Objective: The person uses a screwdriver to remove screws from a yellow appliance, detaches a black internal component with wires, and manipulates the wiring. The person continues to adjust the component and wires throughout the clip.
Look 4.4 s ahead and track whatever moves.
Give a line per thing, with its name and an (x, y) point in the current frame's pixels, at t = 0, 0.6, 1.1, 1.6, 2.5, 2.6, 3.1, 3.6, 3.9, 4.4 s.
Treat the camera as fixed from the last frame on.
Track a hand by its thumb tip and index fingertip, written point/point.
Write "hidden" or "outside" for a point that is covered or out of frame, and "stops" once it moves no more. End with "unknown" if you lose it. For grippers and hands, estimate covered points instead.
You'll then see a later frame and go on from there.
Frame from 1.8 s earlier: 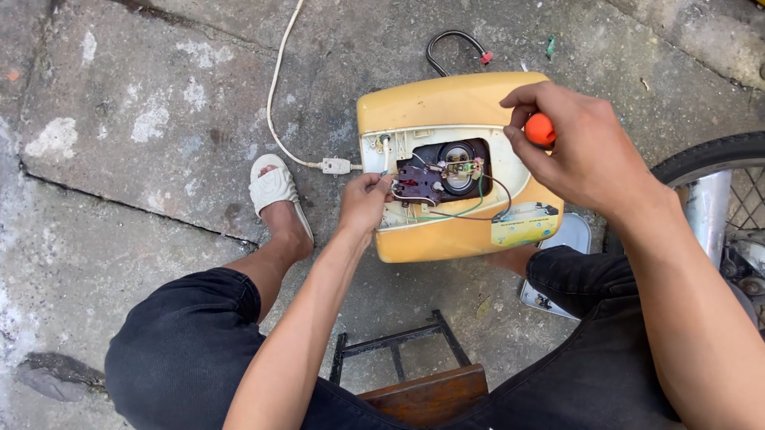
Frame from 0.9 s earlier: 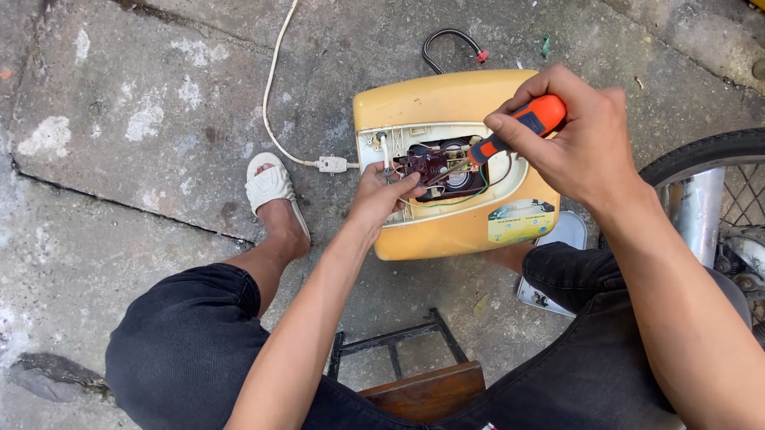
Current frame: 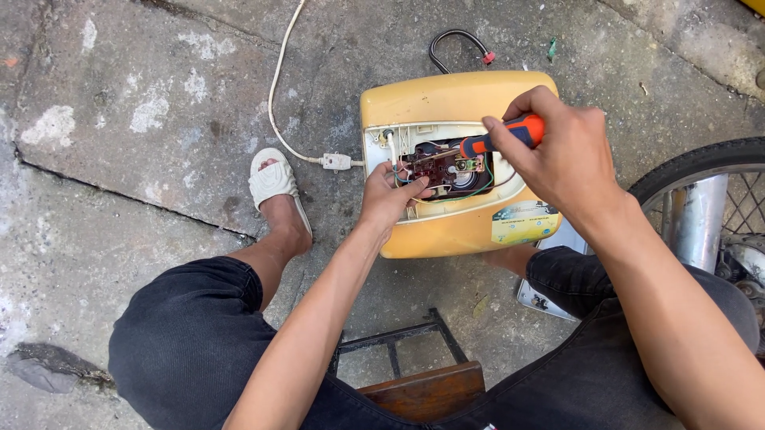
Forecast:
orange and gray screwdriver: (484, 143) (437, 155) (402, 176) (397, 168) (390, 155) (389, 155) (388, 157) (387, 158) (386, 163) (391, 152)
dark timer component with wires: (430, 170) (424, 175) (418, 189) (411, 206) stops
left hand: (426, 179)/(405, 166) (429, 179)/(414, 169) (428, 185)/(421, 177) (389, 180)/(386, 149) (395, 176)/(388, 177) (394, 170)/(393, 174) (395, 171)/(385, 178) (404, 174)/(392, 176) (414, 169)/(392, 179) (417, 166)/(408, 157)
right hand: (490, 125)/(514, 127) (430, 141)/(466, 131) (418, 195)/(407, 194) (426, 172)/(422, 168) (418, 160)/(426, 172) (415, 169)/(400, 165) (398, 158)/(400, 152) (372, 178)/(418, 146) (414, 165)/(397, 140) (415, 172)/(407, 123)

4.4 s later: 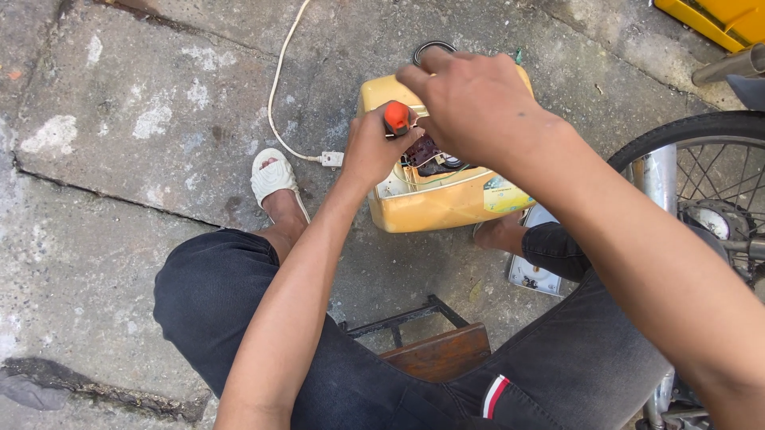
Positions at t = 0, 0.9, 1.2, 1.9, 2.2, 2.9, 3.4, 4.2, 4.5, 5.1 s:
orange and gray screwdriver: (397, 119) (357, 87) (353, 86) (369, 127) (344, 155) (416, 117) (421, 126) (405, 140) hidden hidden
dark timer component with wires: (422, 150) (409, 142) (408, 143) (425, 142) stops
left hand: (420, 130)/(412, 124) (390, 86)/(381, 79) (389, 86)/(384, 86) (399, 130)/(391, 124) (356, 141)/(350, 146) (433, 138)/(425, 128) (418, 142)/(421, 109) (415, 155)/(406, 144) (409, 164)/(419, 131) (407, 153)/(402, 157)
right hand: (423, 125)/(415, 83) (403, 151)/(411, 148) (406, 147)/(416, 148) (683, 264)/(694, 271) (540, 278)/(540, 276) outside/(740, 214) (426, 140)/(424, 117) (401, 151)/(421, 137) (415, 144)/(419, 146) (411, 171)/(421, 174)

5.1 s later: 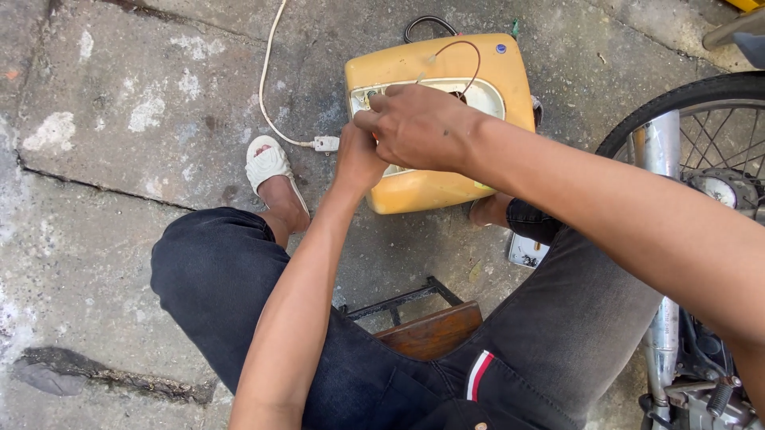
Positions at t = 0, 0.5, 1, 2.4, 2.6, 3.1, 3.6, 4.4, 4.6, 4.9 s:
orange and gray screwdriver: hidden hidden hidden hidden hidden (373, 139) (377, 129) (356, 126) (347, 126) (343, 124)
left hand: (390, 130)/(386, 135) (389, 140)/(388, 134) (386, 141)/(376, 149) (384, 138)/(378, 151) (383, 137)/(376, 152) (393, 138)/(384, 149) (408, 129)/(395, 126) (385, 118)/(382, 112) (379, 111)/(376, 107) (379, 110)/(371, 104)
right hand: (392, 148)/(403, 151) (400, 127)/(389, 126) (394, 116)/(404, 133) (382, 126)/(369, 129) (390, 116)/(397, 126) (406, 128)/(368, 109) (405, 134)/(389, 90) (402, 147)/(406, 138) (401, 141)/(406, 137) (401, 139)/(407, 136)

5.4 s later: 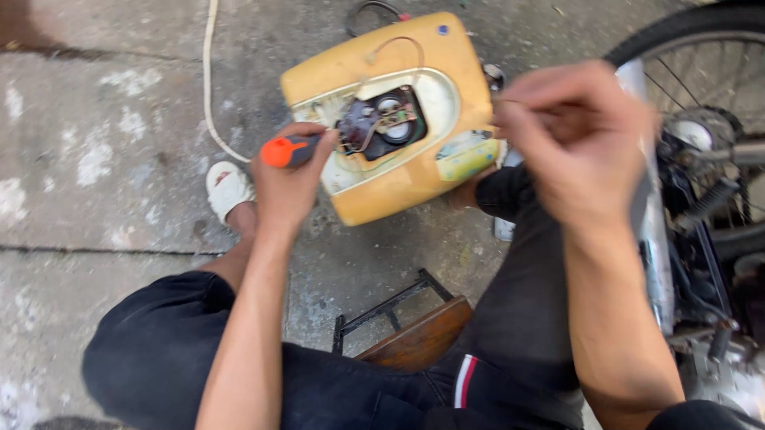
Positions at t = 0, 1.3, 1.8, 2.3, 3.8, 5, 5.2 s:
orange and gray screwdriver: (293, 150) (299, 97) (268, 89) (253, 66) (289, 55) (300, 51) (289, 58)
dark timer component with wires: (357, 124) (357, 124) (356, 123) (360, 107) (403, 44) (362, 15) (354, 23)
left hand: (333, 134)/(325, 134) (321, 108)/(314, 119) (277, 98)/(280, 120) (272, 62)/(281, 88) (354, 48)/(361, 35) (346, 37)/(336, 68) (340, 37)/(326, 46)
right hand: (499, 104)/(523, 106) (637, 26)/(652, 19) (358, 136)/(373, 104) (362, 114)/(378, 89) (437, 43)/(447, 4) (403, 15)/(400, 1) (393, 35)/outside

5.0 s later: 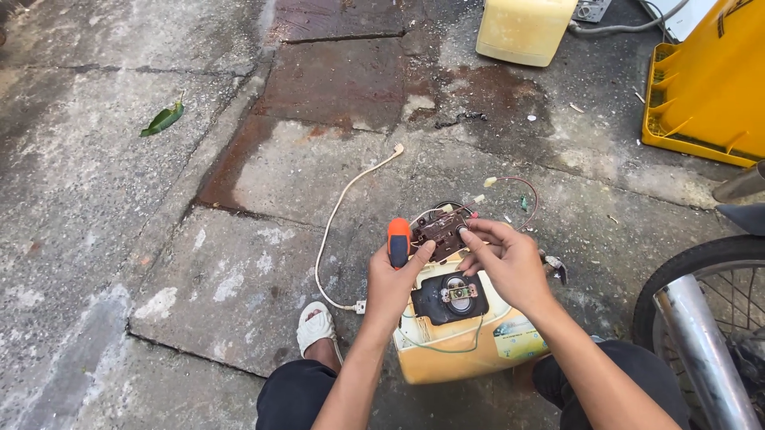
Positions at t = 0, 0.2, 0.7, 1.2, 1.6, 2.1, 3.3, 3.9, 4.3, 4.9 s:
orange and gray screwdriver: (398, 247) (390, 250) (370, 256) (387, 258) (398, 268) (386, 264) (407, 256) (392, 258) (386, 262) (408, 267)
dark timer component with wires: (441, 233) (435, 238) (418, 246) (435, 257) (449, 268) (459, 262) (451, 232) (440, 230) (439, 239) (448, 253)
left hand: (429, 243)/(419, 259) (425, 244)/(415, 244) (399, 251)/(395, 239) (425, 256)/(413, 241) (435, 269)/(428, 249) (443, 276)/(433, 244) (435, 253)/(435, 259) (422, 251)/(424, 254) (418, 257)/(423, 262) (441, 268)/(431, 278)
right hand: (467, 236)/(467, 226) (459, 249)/(460, 227) (540, 209)/(555, 190) (479, 257)/(482, 231) (477, 254)/(469, 251) (485, 244)/(480, 241) (478, 232)/(474, 236) (487, 230)/(472, 234) (491, 225)/(481, 241) (472, 246)/(478, 276)

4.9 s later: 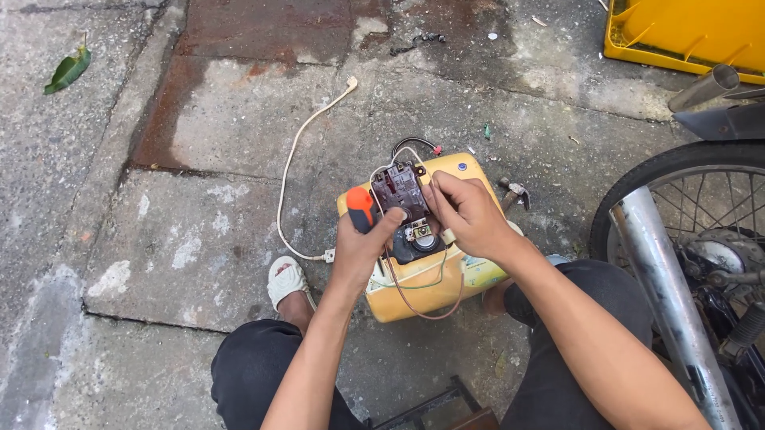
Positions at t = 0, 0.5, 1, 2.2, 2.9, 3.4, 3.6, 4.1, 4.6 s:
orange and gray screwdriver: (361, 214) (338, 211) (348, 214) (360, 219) (372, 238) (358, 222) (364, 225) (368, 234) (361, 235)
dark timer component with wires: (400, 195) (386, 199) (396, 209) (401, 238) (402, 262) (394, 260) (395, 265) (393, 275) (389, 273)
left hand: (396, 212)/(387, 223) (367, 200)/(376, 215) (378, 208)/(391, 213) (398, 225)/(388, 216) (405, 238)/(389, 251) (390, 221)/(379, 241) (405, 229)/(390, 242) (402, 243)/(386, 252) (390, 242)/(377, 252)
right hand: (426, 184)/(435, 215) (441, 184)/(434, 218) (425, 223)/(435, 235) (427, 223)/(445, 242) (420, 245)/(439, 263) (419, 239)/(434, 260) (417, 244)/(431, 263) (412, 253)/(433, 269) (411, 250)/(433, 266)

